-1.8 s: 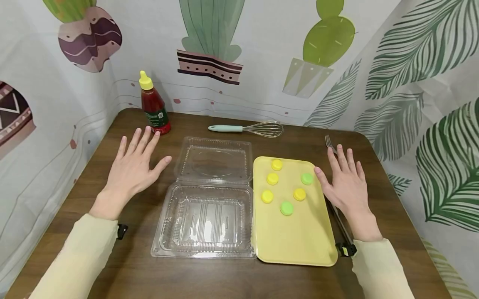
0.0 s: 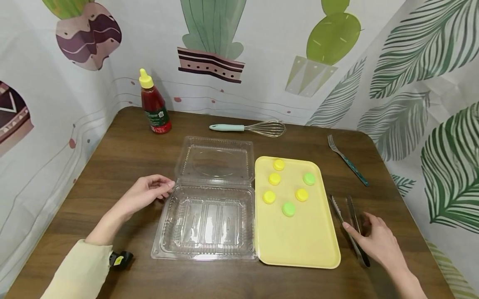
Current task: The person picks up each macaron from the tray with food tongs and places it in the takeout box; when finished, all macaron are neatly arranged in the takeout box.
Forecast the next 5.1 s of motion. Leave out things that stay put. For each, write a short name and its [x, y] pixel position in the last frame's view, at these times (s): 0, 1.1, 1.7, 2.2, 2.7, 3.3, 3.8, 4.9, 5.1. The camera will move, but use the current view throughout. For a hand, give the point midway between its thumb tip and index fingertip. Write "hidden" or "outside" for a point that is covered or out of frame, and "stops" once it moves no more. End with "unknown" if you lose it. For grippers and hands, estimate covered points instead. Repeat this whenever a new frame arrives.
metal food tongs: [352, 230] [352, 229] [356, 217] [357, 201] [345, 189] [332, 189] [330, 188] [315, 179] [306, 175]
green macaron: [309, 179] [309, 179] [309, 179] [309, 179] [309, 179] [309, 179] [309, 178] [294, 170] [284, 168]
right hand: [357, 220] [352, 224] [357, 215] [360, 201] [349, 191] [334, 190] [333, 189] [317, 182] [309, 182]

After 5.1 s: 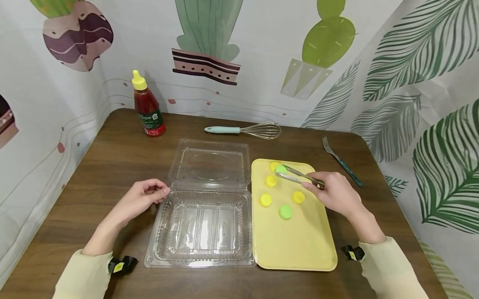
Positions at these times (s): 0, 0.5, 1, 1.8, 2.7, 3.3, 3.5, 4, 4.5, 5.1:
metal food tongs: [304, 179] [274, 177] [246, 187] [210, 206] [205, 212] [210, 206] [225, 198] [272, 184] [304, 193] [320, 205]
green macaron: [281, 170] [252, 173] [222, 184] [189, 207] [185, 212] stops
right hand: [305, 184] [279, 185] [249, 191] [214, 206] [209, 211] [217, 205] [229, 199] [274, 188] [308, 198] [322, 208]

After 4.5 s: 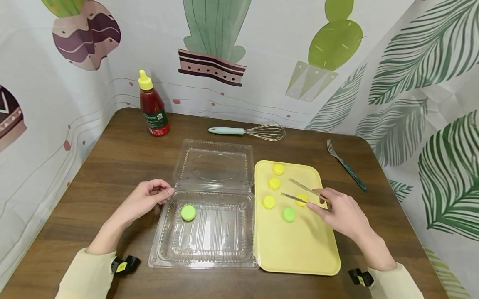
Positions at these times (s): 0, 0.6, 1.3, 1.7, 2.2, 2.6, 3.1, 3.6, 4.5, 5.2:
metal food tongs: [308, 196] [324, 208] [324, 208] [323, 208] [321, 203] [306, 192] [280, 189] [256, 195] [233, 209] [230, 211]
yellow macaron: [302, 199] [302, 199] [302, 199] [302, 199] [299, 194] [283, 185] [257, 185] [233, 193] [212, 209] [211, 212]
right hand: [312, 201] [326, 211] [327, 213] [327, 212] [324, 207] [309, 199] [286, 195] [261, 199] [237, 209] [236, 212]

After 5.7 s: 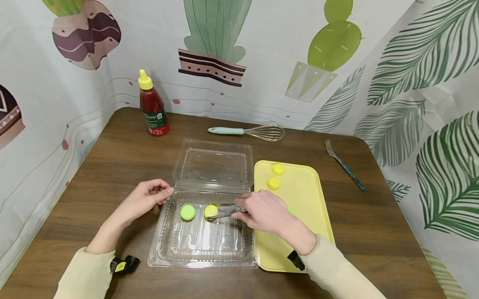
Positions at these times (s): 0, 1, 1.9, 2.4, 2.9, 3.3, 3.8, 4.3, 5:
metal food tongs: [230, 210] [235, 203] [281, 169] [294, 168] stops
right hand: [236, 214] [240, 203] [285, 173] [297, 172] stops

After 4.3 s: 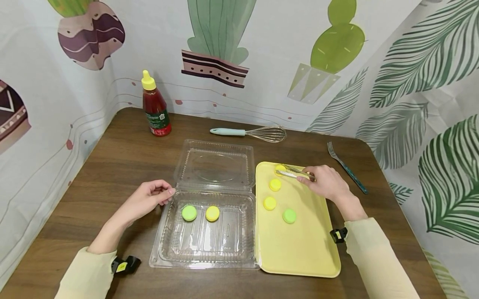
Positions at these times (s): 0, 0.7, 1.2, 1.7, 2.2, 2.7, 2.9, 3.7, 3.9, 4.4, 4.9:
metal food tongs: [299, 173] [298, 172] [297, 171] [297, 170] [283, 178] [263, 197] [257, 203] [250, 212] stops
yellow macaron: [281, 170] [281, 170] [281, 171] [278, 168] [259, 177] [240, 197] [235, 204] [231, 213] stops
right hand: [302, 177] [302, 175] [302, 174] [303, 177] [289, 184] [270, 202] [263, 207] [257, 215] stops

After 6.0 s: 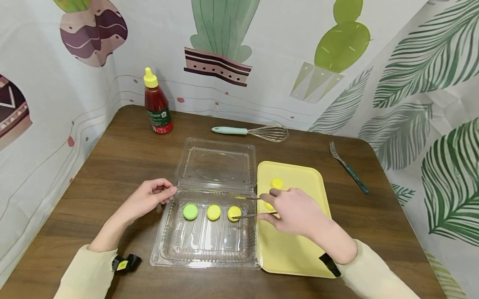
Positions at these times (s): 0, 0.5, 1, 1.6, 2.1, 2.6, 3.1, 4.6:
metal food tongs: [257, 208] [276, 201] [300, 200] [314, 212] [314, 218] [314, 219] [314, 219] [296, 199]
green macaron: [291, 216] [291, 216] [291, 216] [291, 216] [291, 216] [291, 216] [291, 215] [271, 194]
right hand: [262, 210] [281, 203] [302, 205] [317, 217] [315, 222] [317, 224] [316, 225] [301, 205]

